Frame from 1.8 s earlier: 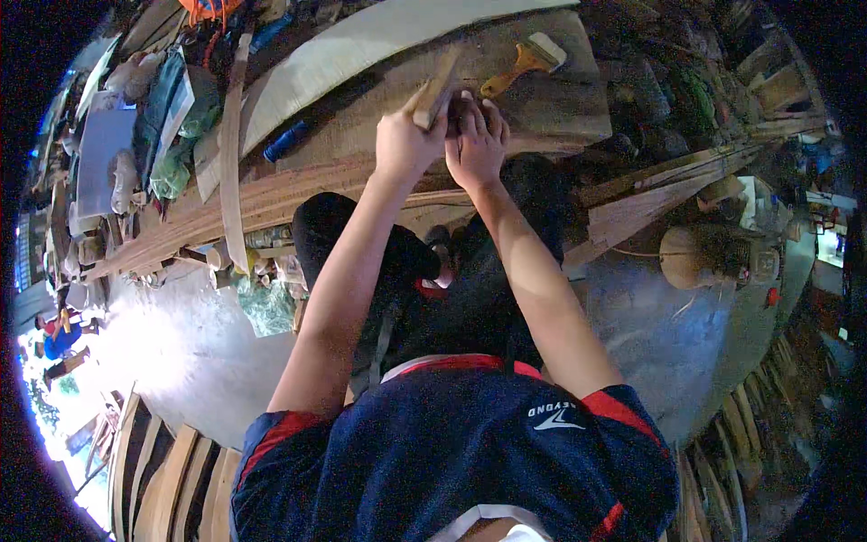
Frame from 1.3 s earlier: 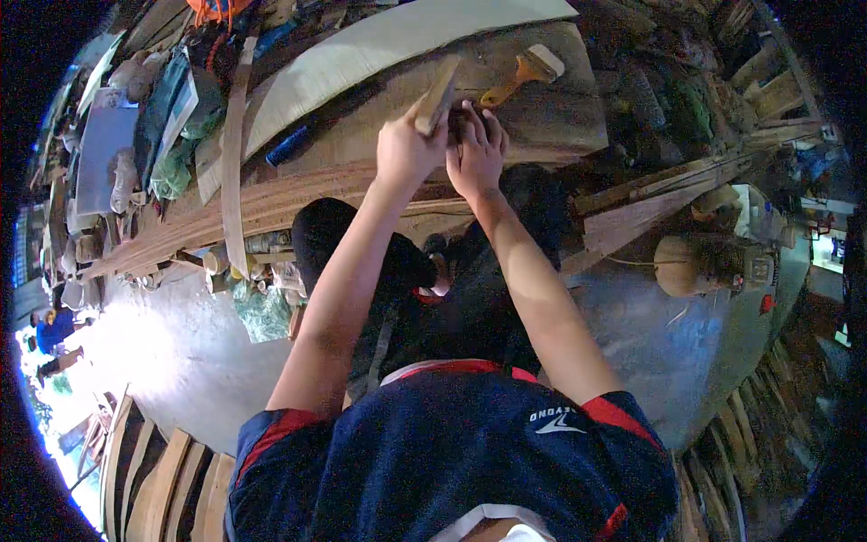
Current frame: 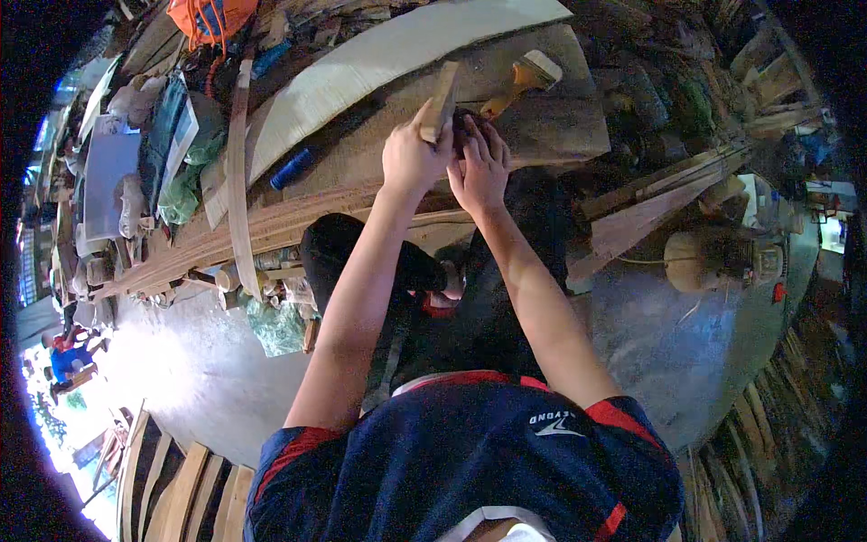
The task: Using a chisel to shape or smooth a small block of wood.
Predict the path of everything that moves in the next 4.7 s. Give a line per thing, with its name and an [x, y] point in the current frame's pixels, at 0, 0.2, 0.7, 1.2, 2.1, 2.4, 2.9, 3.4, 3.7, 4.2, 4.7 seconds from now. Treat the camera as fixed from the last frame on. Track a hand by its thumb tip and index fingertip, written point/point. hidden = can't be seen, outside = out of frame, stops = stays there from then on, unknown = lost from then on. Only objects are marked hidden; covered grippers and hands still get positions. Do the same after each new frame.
small wooden block: [439, 102] [439, 140] [446, 94] hidden hidden hidden hidden [454, 108] [419, 119] [499, 114] [467, 110]
reddish-brown sandpaper piece: [459, 133] [464, 131] [463, 133] hidden hidden hidden [454, 138] [457, 136] [451, 138] [432, 132] [442, 125]
left hand: [450, 129]/[435, 101] [448, 162]/[432, 129] [451, 110]/[424, 83] [460, 80]/[445, 68] [457, 84]/[445, 76] [462, 90]/[447, 79] [446, 82]/[437, 70] [442, 77]/[424, 69] [427, 81]/[392, 76] [416, 95]/[413, 94] [432, 137]/[444, 111]
right hand: [450, 159]/[465, 129] [456, 158]/[469, 130] [459, 149]/[472, 131] [456, 150]/[468, 132] [452, 155]/[465, 135] [448, 157]/[460, 135] [449, 153]/[462, 140] [455, 150]/[465, 142] [431, 161]/[468, 131] [465, 136]/[540, 92] [428, 135]/[465, 84]

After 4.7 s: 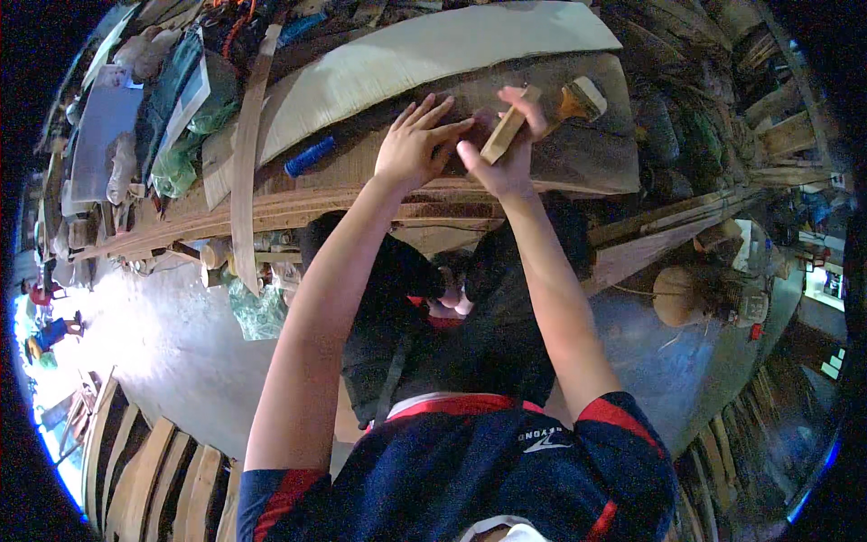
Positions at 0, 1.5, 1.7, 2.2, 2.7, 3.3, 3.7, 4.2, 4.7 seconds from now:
small wooden block: [508, 127] [519, 128] [510, 133] [495, 145] [505, 137] [510, 131] [502, 134] [508, 127] [494, 144]
right hand: [459, 145]/[513, 100] [471, 155]/[516, 103] [469, 155]/[514, 103] [464, 165]/[504, 109] [466, 161]/[513, 108] [469, 152]/[520, 103] [460, 154]/[514, 105] [461, 151]/[516, 101] [453, 178]/[504, 117]

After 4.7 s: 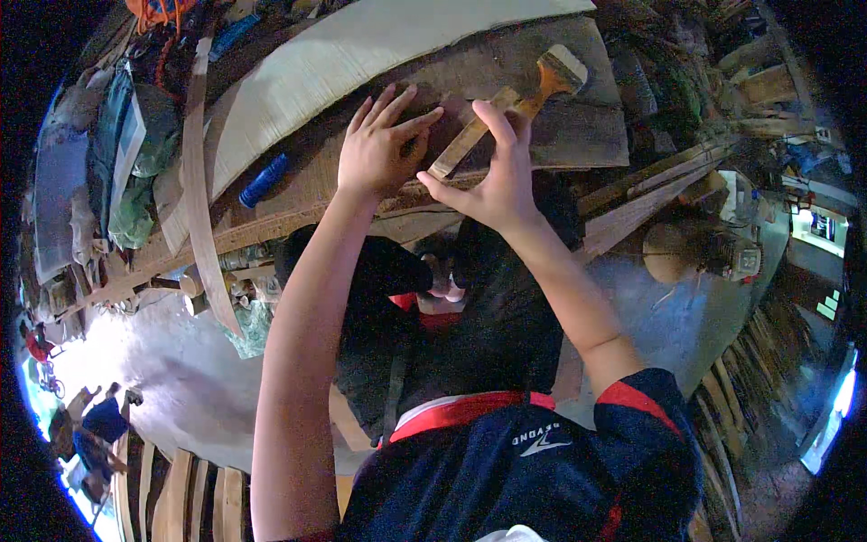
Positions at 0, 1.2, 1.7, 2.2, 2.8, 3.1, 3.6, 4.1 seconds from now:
small wooden block: [470, 135] [469, 138] [471, 134] [509, 117] [508, 120] [505, 118] [500, 122] [468, 147]
right hand: [427, 177]/[479, 105] [438, 174]/[488, 105] [433, 165]/[493, 102] [453, 149]/[526, 98] [450, 157]/[520, 104] [453, 154]/[522, 98] [451, 158]/[520, 99] [438, 175]/[496, 115]

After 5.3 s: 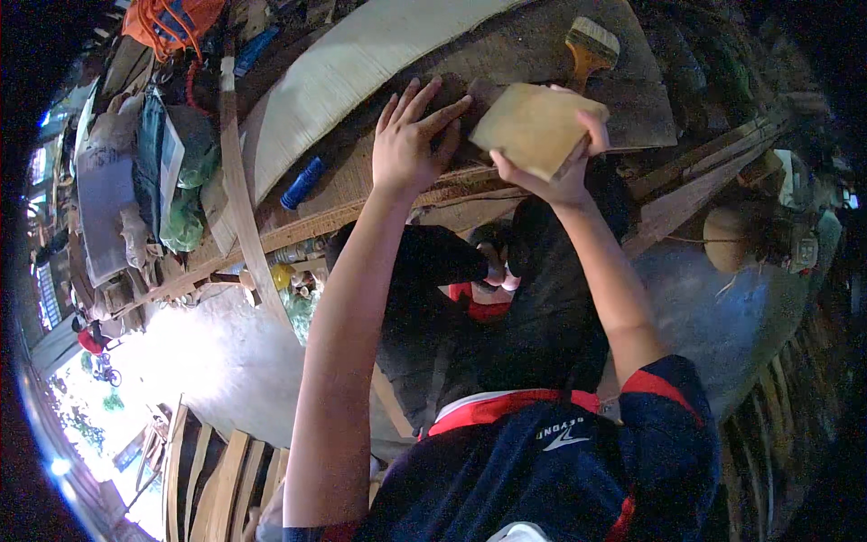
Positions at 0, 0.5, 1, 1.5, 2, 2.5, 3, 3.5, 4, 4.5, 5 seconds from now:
small wooden block: [536, 129] [533, 132] [517, 153] [525, 145] [549, 124] [541, 135] [515, 174] [553, 126] [544, 124] [551, 153] [540, 248]
right hand: [481, 171]/[559, 126] [487, 172]/[561, 123] [482, 171]/[548, 120] [491, 173]/[556, 124] [496, 159]/[575, 119] [501, 166]/[564, 121] [495, 201]/[550, 142] [498, 163]/[578, 119] [504, 151]/[586, 111] [500, 194]/[601, 112] [510, 291]/[587, 198]

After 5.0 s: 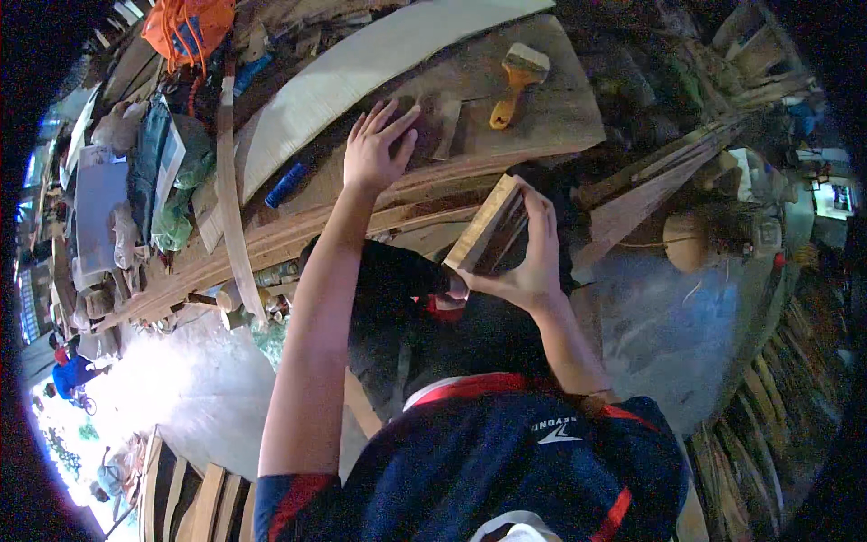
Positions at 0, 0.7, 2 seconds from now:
small wooden block: [486, 226] [450, 270] [541, 196]
left hand: [414, 132]/[420, 108] [424, 293]/[436, 275] [428, 140]/[436, 116]
right hand: [465, 270]/[521, 178] [477, 277]/[466, 244] [576, 207]/[555, 162]

